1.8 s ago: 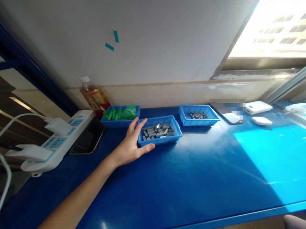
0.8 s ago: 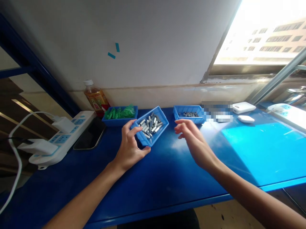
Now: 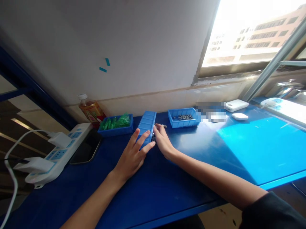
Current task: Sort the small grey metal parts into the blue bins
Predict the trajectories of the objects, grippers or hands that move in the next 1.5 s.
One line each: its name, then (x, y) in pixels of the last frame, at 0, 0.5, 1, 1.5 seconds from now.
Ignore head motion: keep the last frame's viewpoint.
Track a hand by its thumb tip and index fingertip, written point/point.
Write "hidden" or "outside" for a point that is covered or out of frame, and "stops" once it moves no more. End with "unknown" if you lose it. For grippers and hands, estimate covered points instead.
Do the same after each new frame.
blue plastic bin: (146, 127) (140, 129) (139, 124) (140, 111)
pile of grey metal cylinders: (153, 131) (153, 134) (151, 140) (155, 140)
left hand: (142, 150)/(153, 144) (136, 148)/(143, 144) (133, 149)/(141, 148) (139, 118)/(134, 110)
right hand: (153, 126)/(153, 124) (146, 143)/(148, 133) (148, 140)/(150, 128) (168, 120)/(170, 117)

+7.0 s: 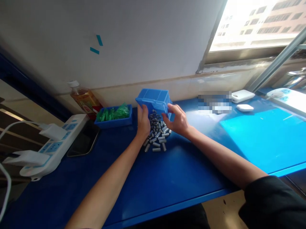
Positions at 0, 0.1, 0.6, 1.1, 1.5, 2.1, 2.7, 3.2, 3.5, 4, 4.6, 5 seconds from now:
blue plastic bin: (153, 101) (155, 100) (198, 90) (182, 100) stops
bunch of green plastic bags: (115, 113) (115, 113) (115, 113) (115, 113) (118, 109) (120, 110) (150, 112) (149, 126) stops
bunch of green plastic bags: hidden hidden hidden hidden hidden hidden (117, 115) hidden hidden hidden (124, 93) (150, 119)
left hand: (145, 106)/(145, 96) (149, 107)/(145, 95) (159, 109)/(159, 103) (153, 101)/(151, 97) (128, 109)/(115, 108) (128, 115)/(120, 109) (150, 117)/(150, 107) (124, 124)/(120, 114) (124, 120)/(123, 116) unknown
right hand: (164, 115)/(165, 105) (166, 114)/(170, 101) (197, 97)/(206, 93) (182, 104)/(188, 101) (182, 105)/(187, 103) (181, 105)/(186, 102) (181, 105)/(187, 102) (180, 106)/(185, 103) (175, 109)/(178, 105) (174, 109)/(175, 107) (174, 109)/(174, 110) (170, 112)/(170, 111)

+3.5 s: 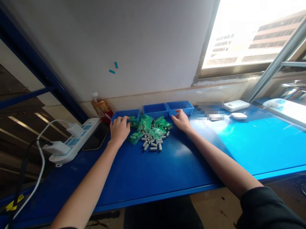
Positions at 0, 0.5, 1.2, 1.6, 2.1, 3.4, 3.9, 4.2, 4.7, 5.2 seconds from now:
bunch of green plastic bags: hidden hidden (130, 102) (150, 124) (150, 124) hidden hidden hidden hidden hidden
right hand: (172, 116)/(175, 112) (172, 116)/(173, 114) (172, 116)/(171, 116) (167, 118)/(167, 117) (163, 123)/(164, 122) (168, 115)/(170, 115) (159, 122)/(161, 120) (164, 129)/(161, 125) (174, 127)/(171, 124) (170, 126)/(170, 128)

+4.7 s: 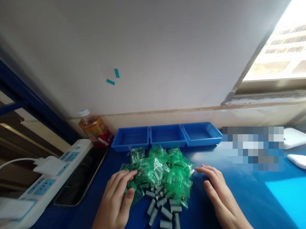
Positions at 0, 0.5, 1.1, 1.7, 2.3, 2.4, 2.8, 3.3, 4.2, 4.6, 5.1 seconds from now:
small green plastic bag: hidden hidden hidden hidden hidden hidden (159, 201) (153, 211) (151, 184) hidden hidden
small green plastic bag: hidden hidden hidden hidden hidden hidden hidden hidden hidden (133, 162) (141, 156)
left hand: (130, 190)/(136, 171) (135, 192)/(138, 181) (122, 198)/(129, 185) (126, 189)/(129, 178) (129, 185)/(129, 170) (129, 186)/(128, 175) outside/(162, 218) (150, 219)/(154, 208) (138, 209)/(138, 188) (134, 161)/(130, 152) (134, 171)/(134, 170)
right hand: (205, 183)/(195, 171) (199, 185)/(195, 180) (195, 186)/(193, 178) (192, 189)/(191, 176) (192, 187)/(192, 174) (192, 189)/(192, 176) outside/(166, 203) outside outside outside/(164, 219) (163, 199)/(159, 185)

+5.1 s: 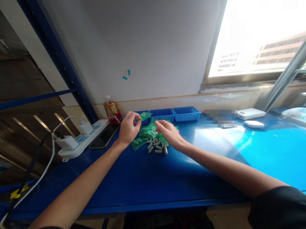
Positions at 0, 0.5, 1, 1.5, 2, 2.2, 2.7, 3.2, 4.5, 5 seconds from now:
small green plastic bag: (144, 116) (156, 126) (165, 133) (163, 139) (162, 140) (163, 141) (167, 133) (167, 133) hidden hidden
small green plastic bag: hidden hidden (145, 132) (129, 97) (128, 95) (131, 115) stops
small green plastic bag: hidden hidden hidden (121, 107) (124, 148) (124, 148) (115, 159) (125, 167) (137, 128) (142, 100)
small green plastic bag: (138, 144) (138, 144) (138, 144) (138, 144) (138, 144) (138, 144) (138, 144) (132, 140) (129, 132) hidden
left hand: (140, 120)/(140, 120) (154, 123)/(155, 125) (142, 127)/(140, 122) (124, 103)/(125, 97) (123, 101)/(125, 95) (138, 125)/(136, 120) (124, 126)/(127, 126) (139, 139)/(141, 137) (140, 131)/(138, 123) (148, 139)/(146, 133)
right hand: (155, 122)/(154, 126) (165, 135)/(157, 132) (163, 135)/(160, 129) (158, 141)/(157, 137) (158, 141)/(157, 139) (159, 141)/(157, 139) (114, 169)/(115, 155) (127, 170)/(123, 154) (139, 133)/(139, 131) (145, 104)/(144, 98)

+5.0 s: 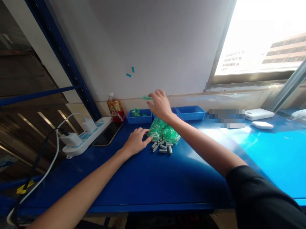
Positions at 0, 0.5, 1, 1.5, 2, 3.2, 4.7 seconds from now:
small green plastic bag: (146, 98) (143, 114) hidden hidden hidden hidden hidden
small green plastic bag: (155, 132) (154, 128) (143, 115) stops
small grey metal part: hidden hidden hidden (153, 139) (182, 98) hidden hidden
left hand: (152, 138)/(150, 132) (148, 133)/(148, 129) (147, 131)/(148, 127) (151, 136)/(152, 138) (149, 145)/(149, 144) (151, 143)/(151, 140) (152, 138)/(150, 137)
right hand: (149, 102)/(149, 97) (156, 132)/(153, 130) (150, 115)/(148, 111) (154, 143)/(154, 142) (184, 102)/(182, 101) (170, 113)/(170, 109) (156, 140)/(153, 137)

